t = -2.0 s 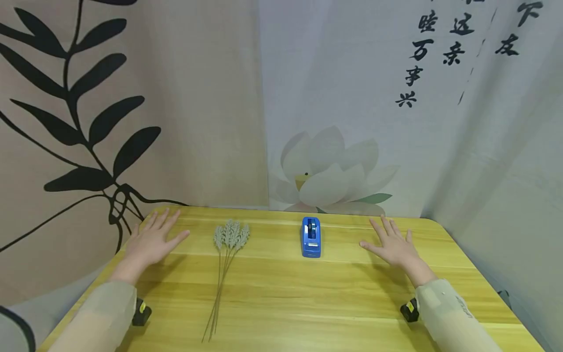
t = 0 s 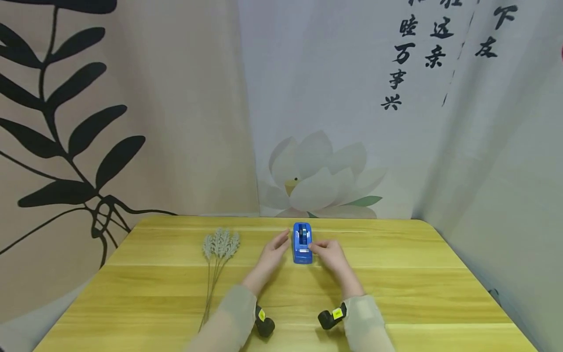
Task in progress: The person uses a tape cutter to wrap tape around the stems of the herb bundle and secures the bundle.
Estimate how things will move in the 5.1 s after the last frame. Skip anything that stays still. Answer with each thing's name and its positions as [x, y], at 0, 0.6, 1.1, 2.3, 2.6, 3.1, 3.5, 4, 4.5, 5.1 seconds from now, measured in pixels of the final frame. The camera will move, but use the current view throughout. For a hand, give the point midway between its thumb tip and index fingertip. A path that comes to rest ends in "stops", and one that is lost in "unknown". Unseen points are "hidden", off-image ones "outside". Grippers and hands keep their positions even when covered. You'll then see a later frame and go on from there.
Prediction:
strip of clear tape: hidden hidden hidden [303, 242] [303, 242] [303, 247] [304, 250] [304, 254] [304, 256] [304, 261]
right hand: [305, 246] [301, 246] [300, 246] [300, 245] [300, 246] [300, 253] [299, 258] [299, 265] [300, 267] [301, 272]

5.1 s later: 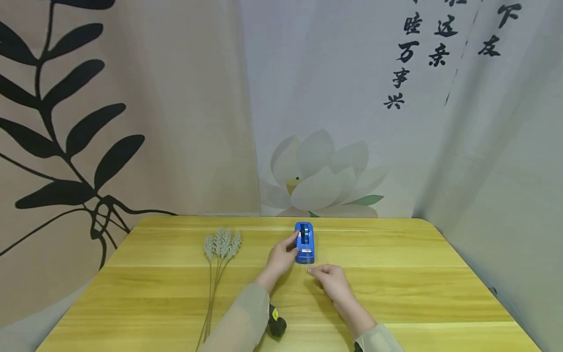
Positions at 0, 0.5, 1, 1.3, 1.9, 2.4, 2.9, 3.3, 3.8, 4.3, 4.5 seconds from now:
right hand: [303, 272] [304, 276] [305, 278] [305, 280] [305, 284] [305, 286] stops

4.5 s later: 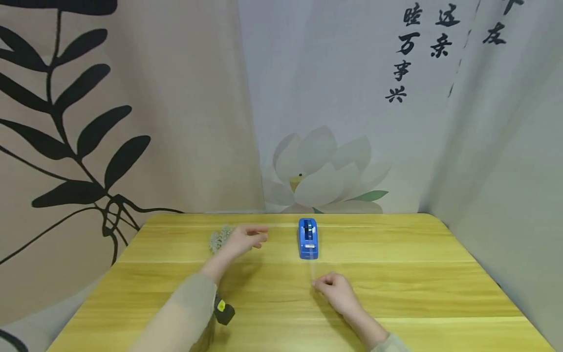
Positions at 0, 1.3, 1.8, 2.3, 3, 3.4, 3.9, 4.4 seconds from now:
bundle of pale green herb stalks: [217, 244] [211, 273] [210, 271] [211, 271] [211, 272] [207, 272] [201, 278] [183, 268]
left hand: [262, 233] [215, 285] [213, 286] [212, 286] [209, 286] [211, 277] [200, 285] [183, 278]

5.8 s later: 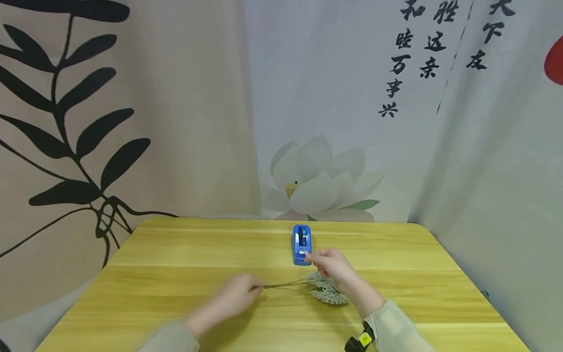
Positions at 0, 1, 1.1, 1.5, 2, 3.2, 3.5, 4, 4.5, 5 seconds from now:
bundle of pale green herb stalks: [292, 284] [321, 273] [322, 273] stops
strip of clear tape: [305, 255] [307, 267] stops
left hand: [261, 288] [292, 277] stops
right hand: [302, 262] [301, 279] [301, 280] [301, 282] [301, 281] [302, 277] [303, 275] [299, 277] [300, 276] [306, 286]

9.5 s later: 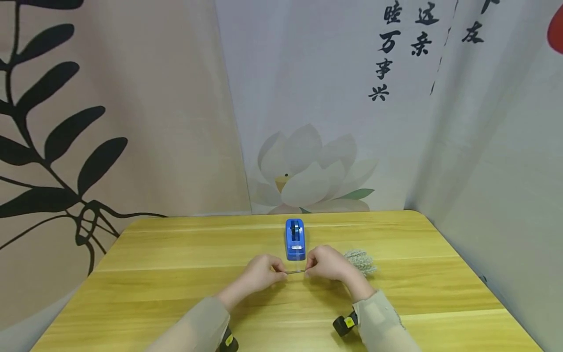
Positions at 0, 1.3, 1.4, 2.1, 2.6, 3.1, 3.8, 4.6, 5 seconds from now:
left hand: [281, 276] [283, 273] [283, 272] [281, 270] [281, 268] [282, 266] [281, 268] [280, 264] [282, 262]
right hand: [301, 273] [299, 272] [299, 271] [299, 268] [297, 268] [298, 266] stops

